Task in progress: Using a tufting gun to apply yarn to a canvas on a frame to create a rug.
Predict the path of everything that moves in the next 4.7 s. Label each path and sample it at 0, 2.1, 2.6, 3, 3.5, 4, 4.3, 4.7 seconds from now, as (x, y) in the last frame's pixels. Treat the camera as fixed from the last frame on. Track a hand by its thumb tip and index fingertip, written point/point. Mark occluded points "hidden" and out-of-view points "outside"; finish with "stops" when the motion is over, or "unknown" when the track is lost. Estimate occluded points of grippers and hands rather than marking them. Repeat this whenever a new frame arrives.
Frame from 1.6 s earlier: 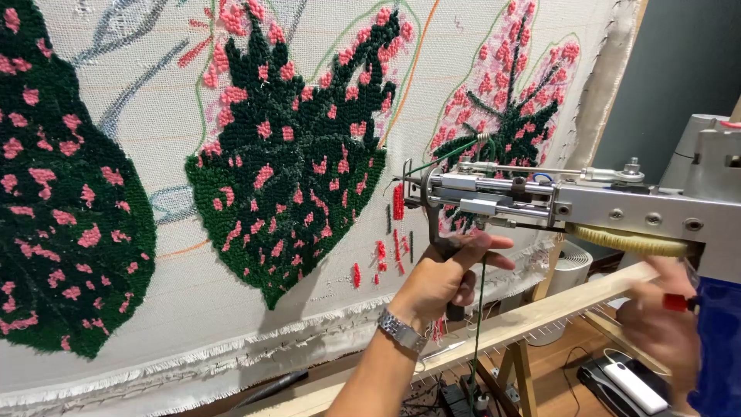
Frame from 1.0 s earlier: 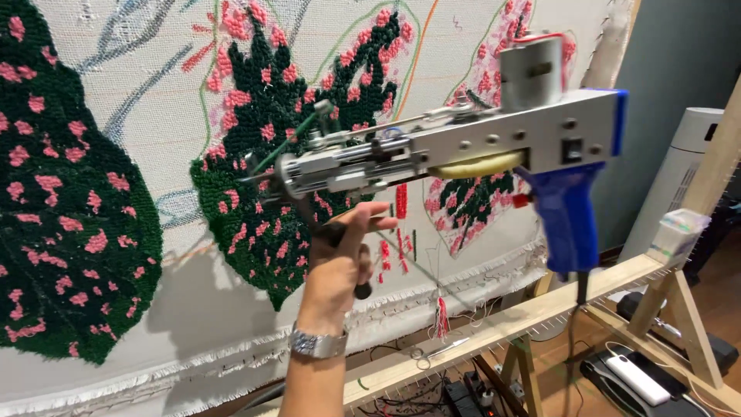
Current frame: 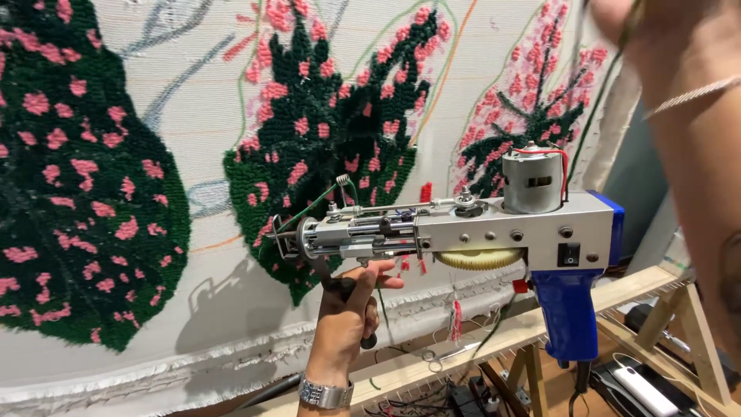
silver and blue tufting gun: (480, 235) outside (681, 304) (638, 322) (603, 339) (598, 340) (598, 341) (576, 331)
green yarn strand: hidden (603, 334) (567, 332) hidden hidden hidden hidden hidden
left hand: (369, 268)/(391, 265) (631, 285)/(621, 287) (578, 308)/(584, 314) (550, 317)/(554, 325) (537, 320)/(531, 338) (535, 320)/(530, 341) (532, 321)/(528, 338) (510, 321)/(513, 323)

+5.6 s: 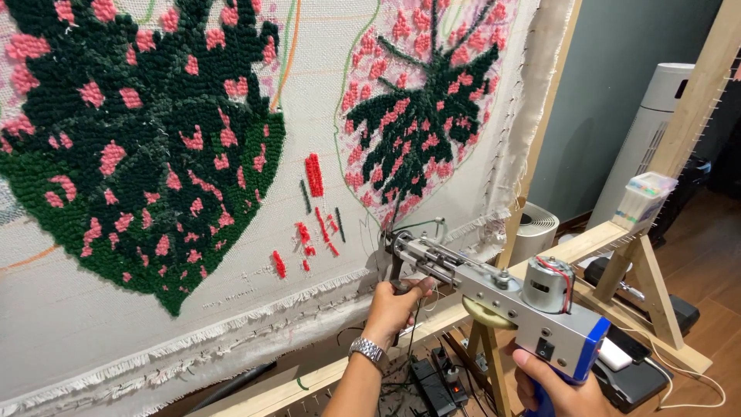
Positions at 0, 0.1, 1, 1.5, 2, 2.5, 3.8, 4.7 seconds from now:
silver and blue tufting gun: (491, 292) (492, 287) (536, 286) (560, 286) (534, 293) (527, 291) (532, 291) (526, 290)
left hand: (430, 281)/(427, 291) (429, 280)/(428, 289) (452, 296)/(457, 282) (461, 302)/(469, 302) (455, 320)/(452, 322) (456, 314)/(441, 322) (451, 314)/(450, 323) (452, 305)/(448, 316)
right hand: (517, 352)/(519, 351) (519, 351)/(519, 348) (583, 351)/(575, 345) (615, 353)/(599, 332) (582, 352)/(575, 346) (572, 347)/(567, 346) (574, 350)/(565, 346) (569, 347)/(563, 346)

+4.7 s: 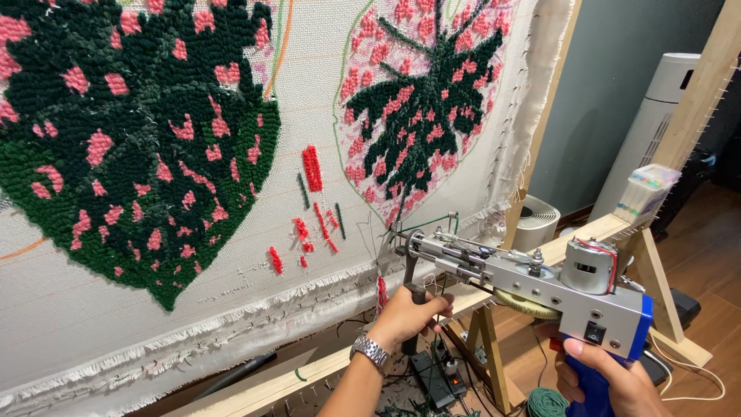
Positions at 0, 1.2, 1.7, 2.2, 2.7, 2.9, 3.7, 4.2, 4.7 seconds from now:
silver and blue tufting gun: (526, 285) (493, 288) (501, 282) (508, 277) (552, 286) (563, 288) (517, 243) (439, 209) (433, 213)
green yarn strand: hidden (424, 322) (426, 321) (425, 321) (461, 324) (466, 323) (397, 300) (330, 290) (320, 297)
left hand: (451, 299)/(447, 310) (426, 278)/(422, 289) (429, 271)/(427, 283) (432, 268)/(430, 277) (464, 286)/(457, 265) (468, 287)/(472, 278) (400, 257)/(412, 246) (322, 227)/(340, 230) (317, 228)/(334, 227)
right hand: (569, 342)/(563, 341) (522, 343)/(527, 343) (531, 342)/(534, 338) (544, 336)/(541, 332) (603, 354)/(605, 341) (613, 358)/(611, 341) (541, 277)/(504, 275) (388, 241)/(393, 246) (406, 249)/(409, 261)

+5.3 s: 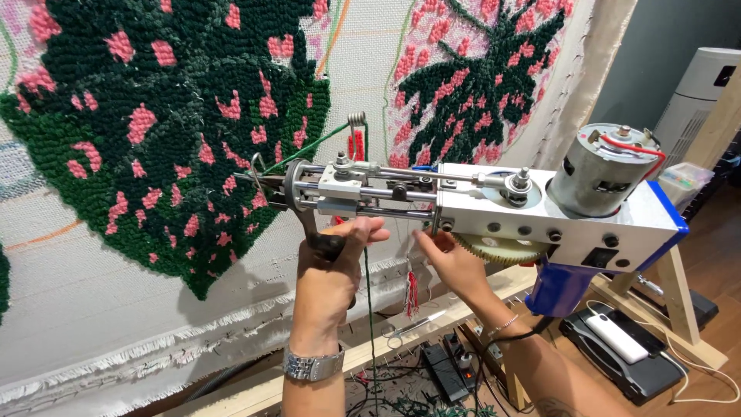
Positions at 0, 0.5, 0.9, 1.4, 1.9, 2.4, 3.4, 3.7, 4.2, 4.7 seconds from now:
silver and blue tufting gun: (498, 211) (497, 212) (484, 210) (492, 219) (487, 293) (471, 320) (462, 316) (463, 318) stops
small metal scissors: (410, 328) (410, 328) (410, 328) (410, 328) (454, 293) (515, 245) (486, 231) (491, 238) (494, 238) (478, 232)
green yarn strand: (369, 301) (368, 305) (364, 307) (369, 310) (383, 312) stops
left hand: (363, 222)/(378, 223) (363, 222)/(375, 221) (353, 224)/(368, 221) (359, 227)/(372, 224) (380, 252)/(381, 254) (371, 274)/(358, 266) (371, 273)/(356, 270) (374, 274)/(362, 275) (372, 272)/(361, 269) (375, 275)/(359, 266)
right hand: (421, 241)/(422, 244) (427, 250)/(428, 258) (431, 259)/(431, 268) (445, 340)/(423, 321) (496, 311)/(489, 310) (487, 238)/(483, 226) (455, 224)/(451, 216) (463, 228)/(458, 220) (464, 227)/(458, 220) (450, 224)/(446, 215)

